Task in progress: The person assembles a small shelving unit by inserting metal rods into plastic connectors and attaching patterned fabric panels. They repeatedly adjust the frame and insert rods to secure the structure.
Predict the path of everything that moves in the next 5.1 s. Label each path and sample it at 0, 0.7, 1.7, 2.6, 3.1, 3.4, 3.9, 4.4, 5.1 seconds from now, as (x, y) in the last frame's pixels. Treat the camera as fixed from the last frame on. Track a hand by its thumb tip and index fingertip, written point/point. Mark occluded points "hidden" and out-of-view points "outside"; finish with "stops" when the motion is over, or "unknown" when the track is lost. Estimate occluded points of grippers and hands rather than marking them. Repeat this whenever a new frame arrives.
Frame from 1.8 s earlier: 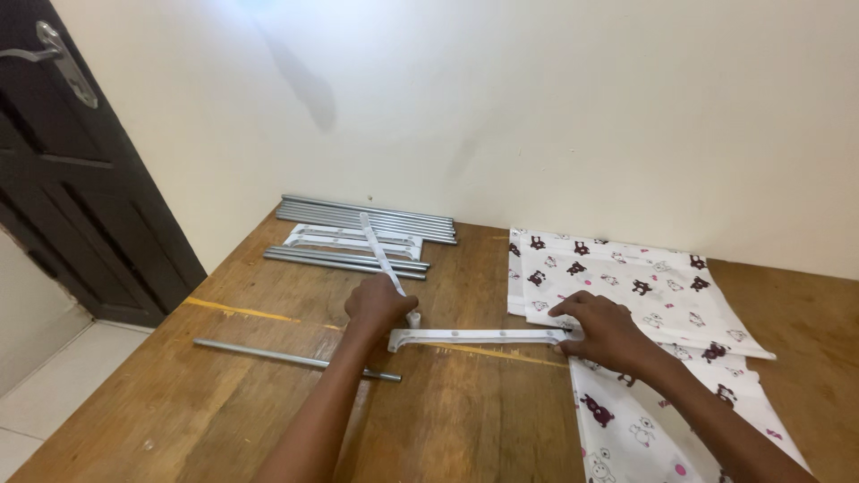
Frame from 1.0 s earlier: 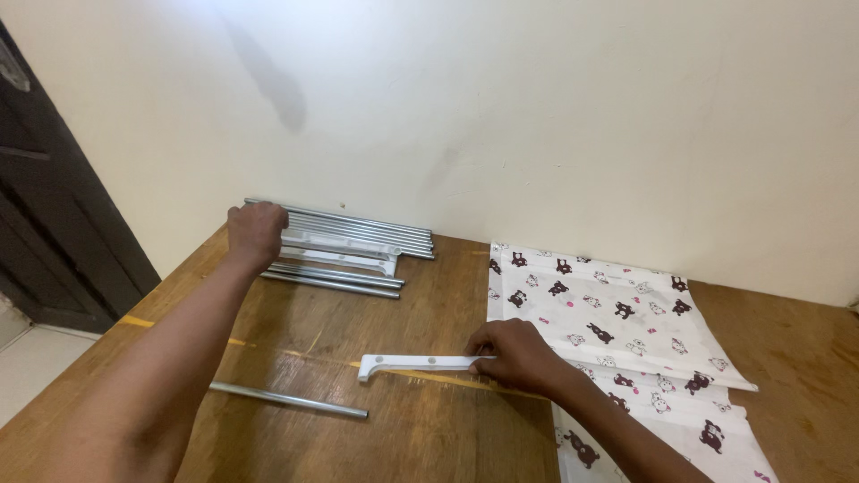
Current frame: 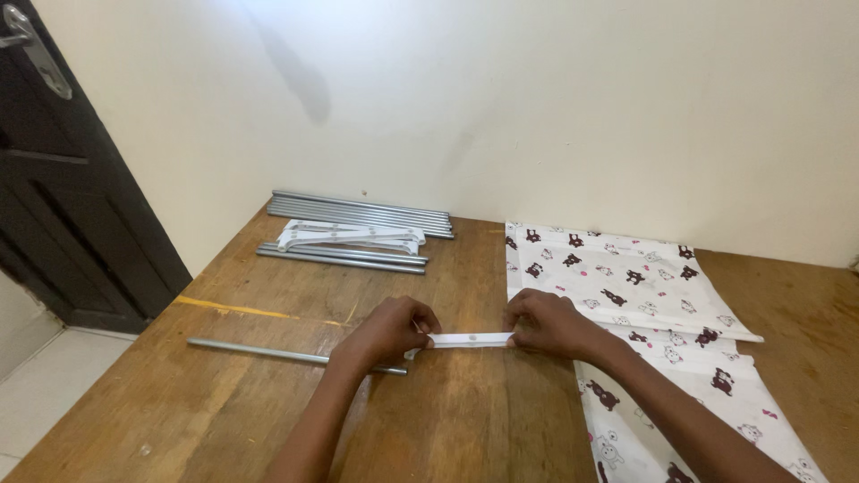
white plastic connector bar: (472, 339) (494, 358) (486, 339) (457, 343) (466, 344) (456, 342) (443, 341) stops
short metal rod: (295, 357) (295, 357) (313, 281) (294, 279) stops
long metal rod: (360, 224) (359, 228) (509, 138) (577, 185) (581, 207) (552, 217) (534, 220) (547, 194) (515, 206)
left hand: (427, 344)/(431, 333) (434, 362)/(429, 334) (383, 302)/(385, 289) (397, 348)/(406, 339) (406, 354)/(414, 342) (427, 345)/(435, 330) (424, 341)/(435, 333) (409, 340)/(422, 332) (407, 342)/(421, 332)
right hand: (509, 339)/(509, 325) (454, 241)/(457, 244) (532, 269)/(539, 266) (533, 295)/(535, 293) (534, 305)/(537, 303) (518, 307)/(521, 302) (514, 310)/(521, 306) (510, 318)/(529, 321) (435, 237)/(437, 234)

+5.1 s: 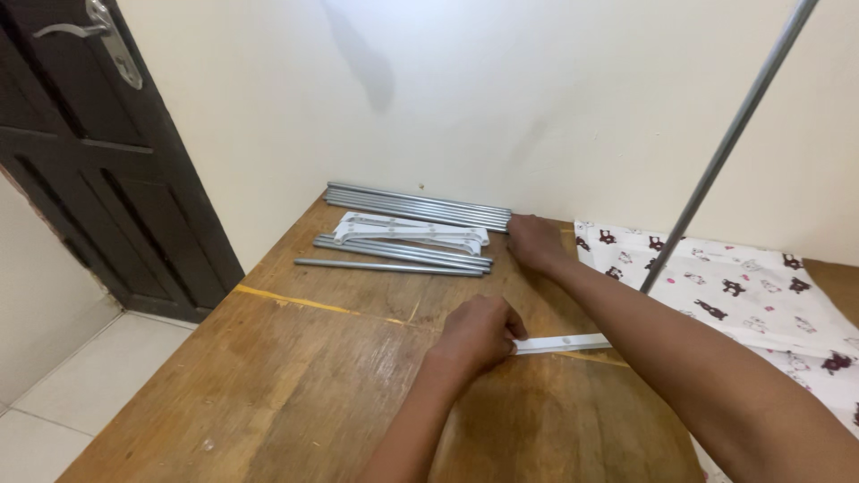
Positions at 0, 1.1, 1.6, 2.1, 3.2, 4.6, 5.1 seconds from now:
white plastic connector bar: (548, 345) (529, 343) (533, 349) (535, 354) (540, 364) (540, 364) (587, 315)
long metal rod: (725, 150) (725, 150) (725, 150) (725, 150) (725, 150) (698, 199) (817, 150)
long metal rod: (419, 216) (620, 181) (655, 195) (643, 206) (622, 207) (634, 197) (697, 129)
left hand: (506, 345)/(520, 334) (490, 341)/(502, 336) (515, 341)/(518, 333) (521, 348)/(527, 346) (571, 283)/(566, 273) (580, 289)/(570, 279) (517, 322)/(521, 303)
right hand: (514, 237)/(515, 234) (572, 328)/(573, 307) (567, 331)/(571, 327) (556, 332)/(563, 325) (562, 299)/(556, 298) (619, 291)/(621, 289) (710, 240)/(709, 234)

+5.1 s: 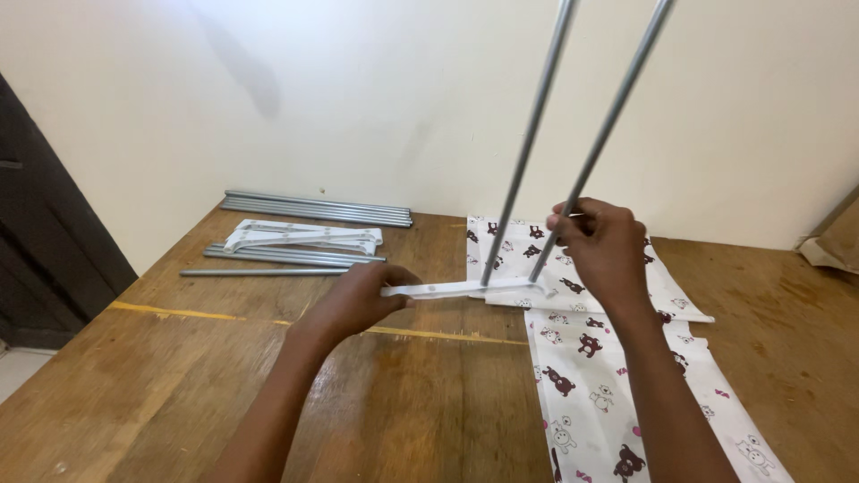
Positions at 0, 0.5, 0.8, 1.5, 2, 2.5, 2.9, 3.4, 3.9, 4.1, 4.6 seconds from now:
long metal rod: (601, 137) (657, 149) (528, 123) (527, 173) stops
long metal rod: (315, 216) (315, 216) (315, 216) (311, 200) (310, 204) (317, 168) (437, 175) (551, 176) (541, 178) (514, 188) (527, 189)
left hand: (408, 303)/(414, 286) (427, 310)/(426, 303) (423, 310)/(419, 303) (430, 314)/(428, 304) (431, 314)/(427, 305) (425, 313)/(418, 302) (416, 321)/(408, 311) (419, 322)/(411, 310) (432, 326)/(419, 316) stops
right hand: (554, 217)/(557, 212) (558, 239)/(568, 221) (532, 242)/(531, 256) (412, 216)/(406, 210) (410, 213)/(411, 215) (419, 199)/(422, 203) (442, 248)/(433, 227) (464, 257)/(474, 268) (472, 263)/(483, 276) (467, 255)/(475, 266) (464, 260)/(475, 262)

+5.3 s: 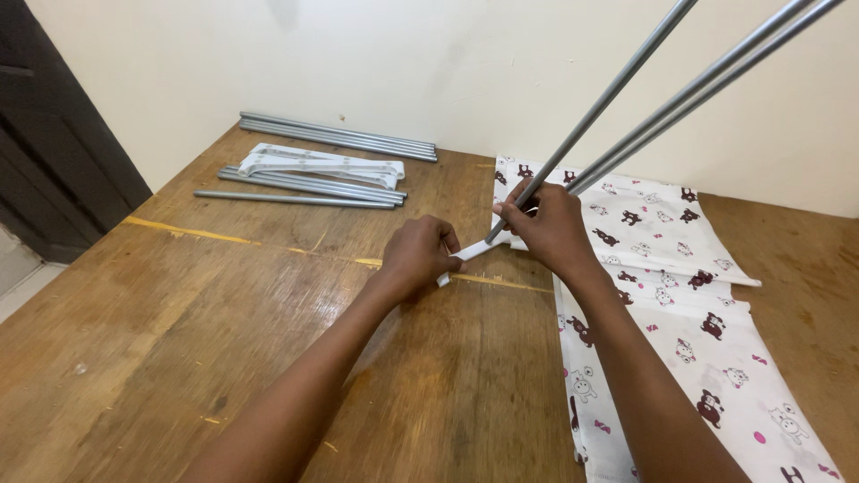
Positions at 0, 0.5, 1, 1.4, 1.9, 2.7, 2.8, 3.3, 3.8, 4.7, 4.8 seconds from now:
long metal rod: (591, 118) (589, 105) (564, 94) (539, 96) (555, 62) stops
long metal rod: (338, 142) (338, 142) (338, 142) (338, 142) (338, 142) (338, 142) (338, 142) (327, 134) (348, 119) (652, 66) (617, 82)
left hand: (461, 270)/(451, 258) (462, 267)/(448, 258) (534, 165)/(526, 161) (525, 158)/(518, 157) (473, 241)/(482, 203) (465, 277)/(452, 252) (470, 278)/(455, 252) (480, 276)/(466, 251) (482, 276)/(470, 252) (477, 280)/(456, 261) (478, 281)/(456, 260)
right hand: (497, 206)/(509, 214) (497, 208)/(507, 217) (496, 213)/(499, 204) (507, 197)/(505, 193) (505, 195)/(509, 196) (467, 199)/(473, 210) (445, 178)/(449, 181) (422, 157)/(420, 152) (439, 149)/(440, 147) (507, 210)/(513, 204) (493, 227)/(500, 220)

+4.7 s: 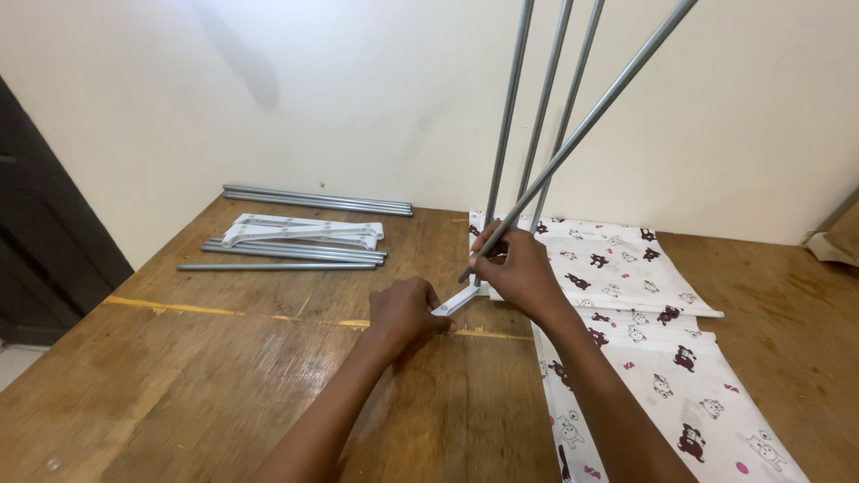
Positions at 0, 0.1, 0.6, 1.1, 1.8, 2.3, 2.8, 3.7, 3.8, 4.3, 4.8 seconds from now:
white plastic connector bar: (470, 293) (463, 299) (447, 310) (451, 321) (451, 321) (451, 321) (451, 321) (397, 265) (370, 263) (333, 265) (288, 271)
long metal rod: (503, 137) (503, 137) (503, 137) (503, 137) (503, 137) (503, 137) (503, 137) (503, 137) (503, 137) (472, 279) (467, 344)
long metal rod: (580, 134) (554, 147) (526, 155) (469, 168) (465, 159) (456, 157) (445, 155) (594, 251) (534, 272) (490, 395) (490, 395)
white bear-print fabric panel: (587, 264) (587, 264) (587, 264) (587, 264) (587, 264) (587, 264) (587, 264) (587, 264) (587, 264) (587, 264) (607, 244)
left hand: (453, 332)/(431, 315) (454, 333)/(432, 314) (455, 334)/(430, 310) (468, 248)/(468, 230) (457, 249)/(452, 240) (455, 253)/(448, 243) (447, 262)/(442, 245) (403, 252)/(411, 257) (375, 252)/(384, 257) (341, 263)/(347, 266) (301, 270)/(289, 258)
right hand: (473, 263)/(478, 258) (462, 280)/(468, 274) (451, 291)/(457, 282) (453, 297)/(459, 292) (452, 298)/(456, 287) (449, 274)/(452, 270) (445, 276)/(443, 280) (633, 190)/(620, 197) (665, 205)/(663, 204) (606, 284)/(601, 276) (588, 277)/(587, 271)

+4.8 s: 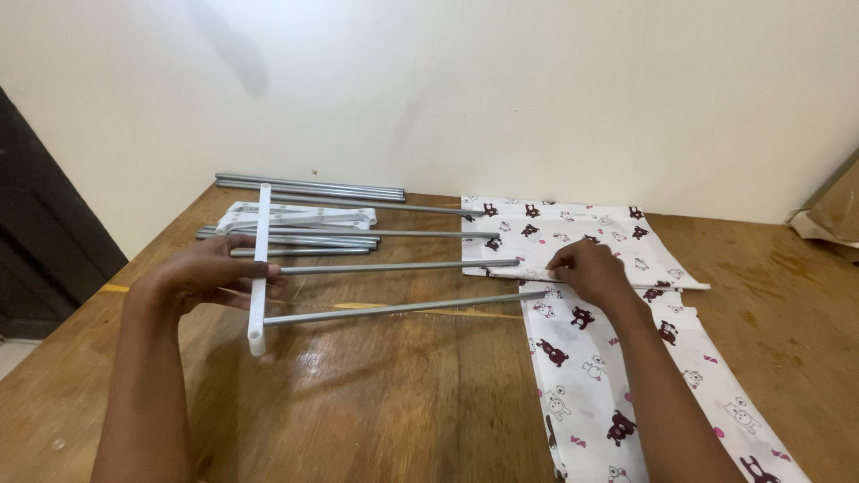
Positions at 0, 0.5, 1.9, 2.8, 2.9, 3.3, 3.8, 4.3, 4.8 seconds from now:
white plastic connector bar: (260, 266) (256, 249) (312, 310) stops
long metal rod: (376, 204) (376, 204) (441, 263) (449, 256) stops
white bear-print fabric panel: (570, 244) (641, 280) (685, 323) (711, 322) (713, 322) (722, 319) (716, 318) stops
left hand: (274, 265)/(262, 254) (269, 252)/(254, 229) (531, 279)/(526, 263) (512, 265)/(522, 260) stops
right hand: (553, 275)/(553, 270) (626, 268)/(629, 259) (555, 288)/(549, 273) (588, 275)/(591, 273) (589, 275)/(589, 267) (580, 272)/(586, 265) (578, 266)/(578, 260) (579, 266)/(574, 264) (575, 271)/(567, 267)

